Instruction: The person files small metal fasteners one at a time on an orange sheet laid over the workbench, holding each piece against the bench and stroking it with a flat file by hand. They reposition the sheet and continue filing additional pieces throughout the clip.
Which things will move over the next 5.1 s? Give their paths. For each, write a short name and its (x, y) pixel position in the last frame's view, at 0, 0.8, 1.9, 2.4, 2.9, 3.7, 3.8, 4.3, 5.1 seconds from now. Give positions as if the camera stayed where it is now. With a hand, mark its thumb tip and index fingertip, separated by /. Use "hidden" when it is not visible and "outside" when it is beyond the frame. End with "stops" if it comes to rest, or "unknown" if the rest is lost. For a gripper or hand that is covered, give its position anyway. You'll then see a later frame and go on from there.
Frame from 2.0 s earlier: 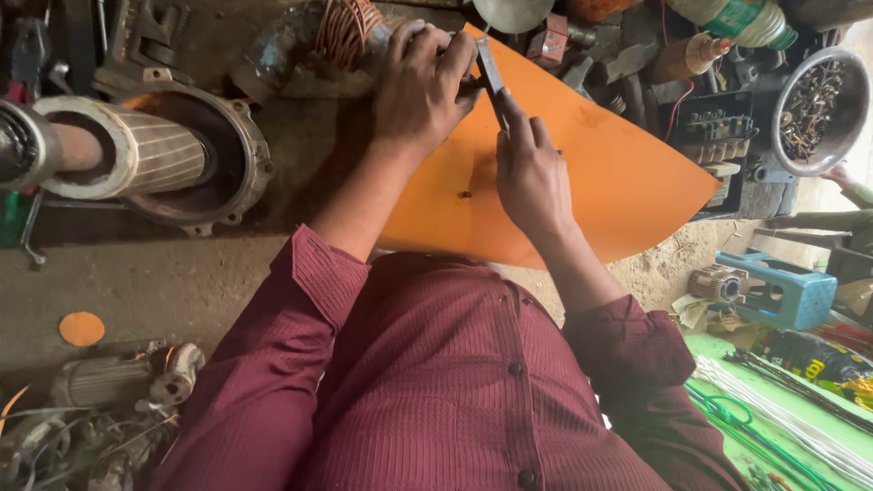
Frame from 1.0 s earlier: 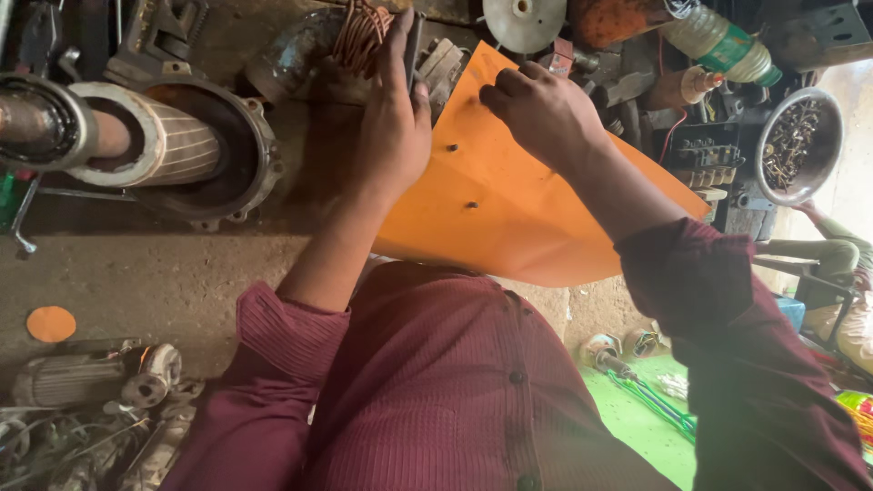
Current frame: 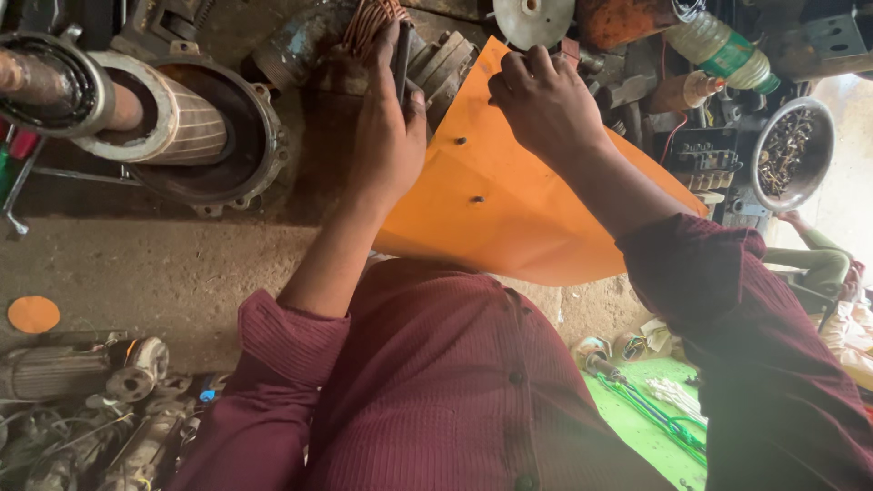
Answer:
flat dark metal file: (402, 61) (388, 81) (680, 267) (730, 201) (764, 240) (525, 249) (521, 249) (519, 259) (512, 255)
left hand: (425, 71)/outside (418, 95)/(375, 17) (493, 150)/(493, 140) (482, 142)/(487, 131) (482, 216)/(490, 196) (480, 191)/(491, 175) (498, 193)/(507, 172) (506, 198)/(514, 177) (503, 200)/(509, 177)
right hand: (473, 86)/(491, 65) (468, 89)/(497, 75) (665, 268)/(671, 264) (721, 182)/(738, 189) (730, 233)/(737, 232) (521, 258)/(524, 203) (519, 259)/(523, 201) (516, 265)/(525, 206) (507, 267)/(521, 206)

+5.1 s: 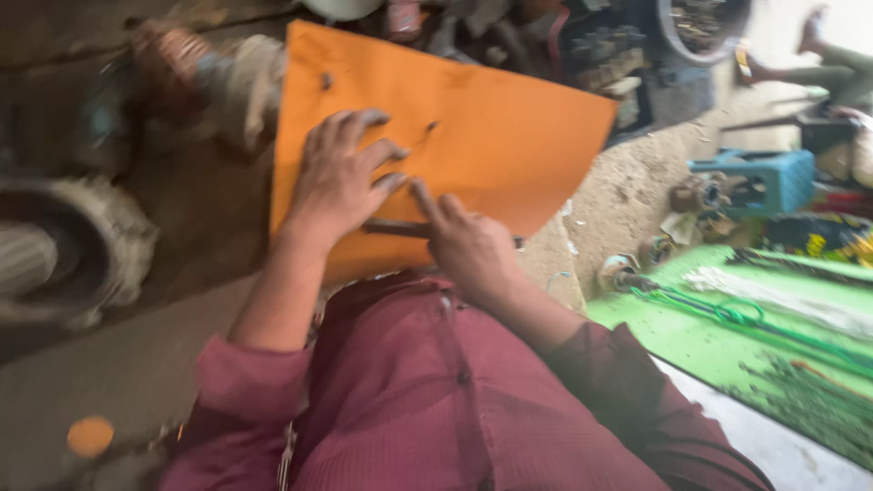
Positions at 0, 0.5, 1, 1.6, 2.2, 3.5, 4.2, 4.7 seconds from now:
flat dark metal file: (431, 232) (423, 234) (431, 231) (440, 217) (459, 148) (486, 180) (436, 193) (434, 187)
small metal bolt: hidden hidden hidden hidden (435, 177) (417, 171) (402, 176) (404, 176)
left hand: (400, 181)/(395, 155) (391, 183)/(388, 158) (406, 180)/(401, 153) (405, 178)/(403, 151) (439, 197)/(431, 171) (415, 182)/(414, 161) (412, 180)/(387, 171) (413, 179)/(388, 174)
right hand: (433, 245)/(417, 180) (434, 271)/(415, 182) (435, 245)/(418, 181) (452, 229)/(424, 181) (445, 185)/(450, 172) (481, 207)/(491, 170) (446, 218)/(440, 173) (447, 218)/(440, 172)

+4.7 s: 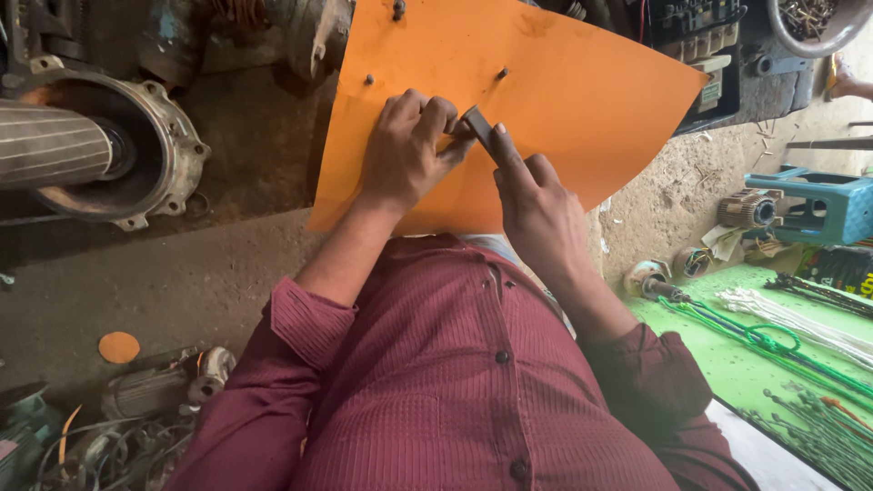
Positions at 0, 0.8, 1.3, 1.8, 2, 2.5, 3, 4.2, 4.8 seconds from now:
flat dark metal file: (491, 145) (497, 140) (506, 125) (363, 118) (358, 129) (352, 126) (357, 125) (347, 128) (342, 136)
small metal bolt: (461, 130) (466, 134) (474, 134) (474, 136) (477, 139) (479, 142) hidden (469, 131) hidden
left hand: (468, 135)/(446, 123) (469, 134)/(446, 128) (472, 144)/(457, 111) (380, 115)/(382, 134) (379, 124)/(382, 144) (371, 121)/(377, 133) (378, 119)/(380, 143) (369, 121)/(371, 145) (364, 129)/(367, 137)
right hand: (499, 180)/(501, 128) (502, 175)/(508, 123) (506, 172)/(523, 140) (487, 146)/(478, 127) (488, 144)/(491, 131) (466, 150)/(499, 129) (500, 150)/(472, 122) (477, 134)/(497, 128) (471, 141)/(497, 129)

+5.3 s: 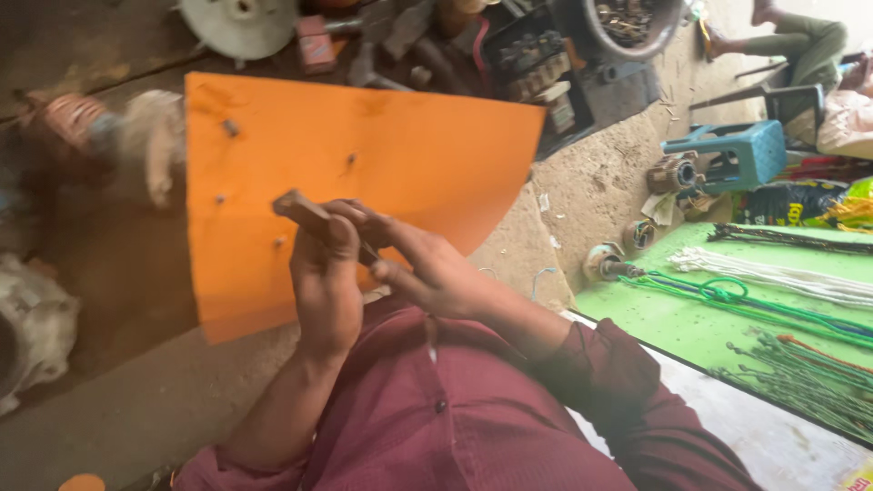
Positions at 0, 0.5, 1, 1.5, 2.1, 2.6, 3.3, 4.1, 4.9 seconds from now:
flat dark metal file: (327, 229) (594, 91) (589, 73) (587, 79) (600, 80) (620, 73) (582, 180) (368, 149) (359, 154)
orange sheet: (344, 188) (344, 188) (344, 188) (344, 188) (344, 188) (363, 174) (374, 171) (370, 178) (359, 189)
left hand: (342, 219)/(361, 210) (298, 228)/(287, 210) (283, 280)/(273, 267) (297, 178)/(290, 166) (292, 163)/(283, 148) (293, 129)/(287, 72) (291, 161)/(300, 131) (305, 116)/(298, 103) (305, 109)/(297, 96)
right hand: (375, 270)/(364, 230) (593, 94)/(595, 71) (567, 66)/(592, 65) (570, 80)/(593, 55) (598, 83)/(608, 50) (605, 69)/(615, 61) (542, 184)/(542, 175) (359, 160)/(318, 120) (353, 152)/(312, 112)

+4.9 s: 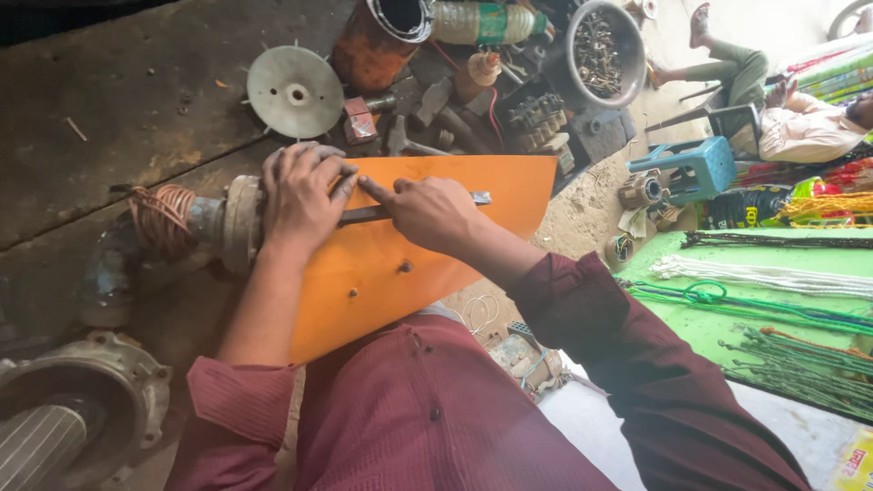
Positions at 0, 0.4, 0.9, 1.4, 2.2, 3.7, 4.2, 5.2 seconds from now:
flat dark metal file: (402, 209) (410, 204) (411, 199) (415, 205) (410, 195) (426, 168) (403, 172) (400, 190)
right hand: (399, 208)/(360, 177) (406, 212)/(366, 179) (408, 207)/(366, 174) (411, 216)/(372, 180) (404, 206)/(372, 179) (440, 203)/(441, 159) (426, 197)/(414, 159) (418, 216)/(403, 178)

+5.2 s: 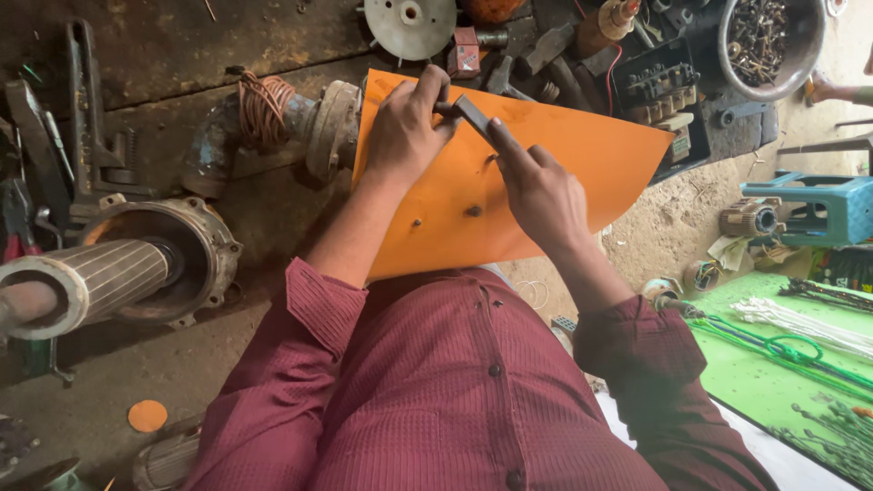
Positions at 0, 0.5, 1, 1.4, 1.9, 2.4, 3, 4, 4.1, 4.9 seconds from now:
flat dark metal file: (488, 132) (520, 121) (497, 107) (484, 126) (478, 151) (476, 153) (481, 152) (544, 128) (525, 125) (486, 127)
small metal bolt: (447, 109) (447, 106) (452, 108) (447, 105) (418, 62) (429, 86) (445, 95) (452, 109) stops
left hand: (455, 116)/(440, 90) (454, 113)/(453, 94) (455, 112)/(445, 79) (455, 112)/(442, 82) (421, 72)/(429, 44) (435, 92)/(431, 72) (446, 104)/(437, 86) (454, 115)/(450, 105) (454, 115)/(452, 104) (456, 112)/(439, 83)
right hand: (500, 164)/(496, 120) (529, 155)/(534, 112) (510, 146)/(512, 98) (497, 161)/(494, 117) (480, 153)/(460, 109) (483, 158)/(460, 111) (489, 160)/(464, 112) (551, 166)/(559, 122) (540, 167)/(545, 121) (501, 162)/(495, 121)

